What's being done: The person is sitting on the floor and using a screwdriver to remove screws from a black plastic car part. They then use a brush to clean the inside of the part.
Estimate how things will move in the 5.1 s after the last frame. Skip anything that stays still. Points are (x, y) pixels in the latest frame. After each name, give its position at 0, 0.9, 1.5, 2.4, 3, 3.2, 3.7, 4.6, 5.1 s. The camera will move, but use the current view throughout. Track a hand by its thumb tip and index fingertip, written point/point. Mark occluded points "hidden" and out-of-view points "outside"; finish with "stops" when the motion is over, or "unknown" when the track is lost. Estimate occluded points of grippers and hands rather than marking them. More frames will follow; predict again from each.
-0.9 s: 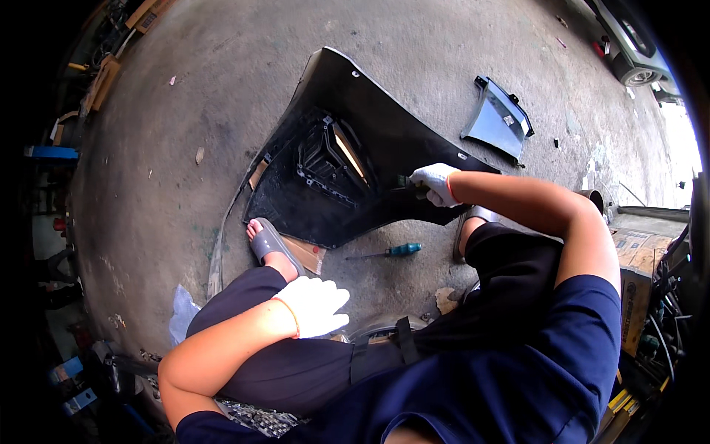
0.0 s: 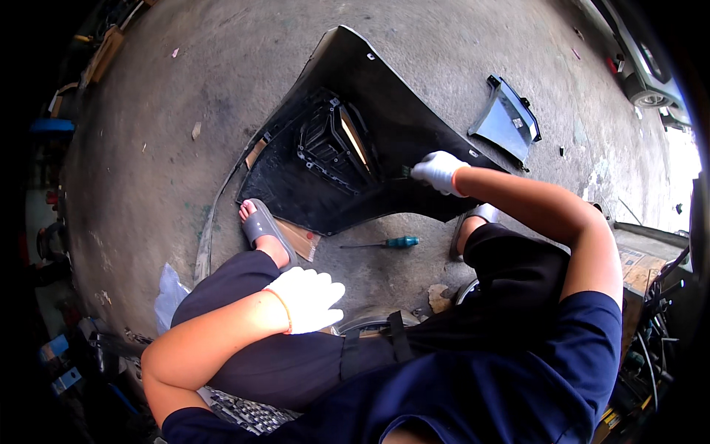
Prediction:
screwdriver with dark green handle: (406, 173) (406, 172) (421, 172) (411, 173) stops
left hand: (338, 314)/(332, 292) (341, 314)/(334, 293) (352, 307)/(345, 288) (350, 298)/(343, 280) (348, 301)/(342, 281) (346, 304)/(338, 284) (343, 308)/(334, 289) (345, 308)/(335, 290) unknown
right hand: (416, 171)/(419, 172) (421, 184)/(428, 179) (424, 181)/(428, 189) (415, 162)/(424, 149) (415, 175)/(421, 165) (412, 175)/(418, 164) (416, 172)/(421, 161) (421, 177)/(424, 169) (424, 181)/(425, 172)

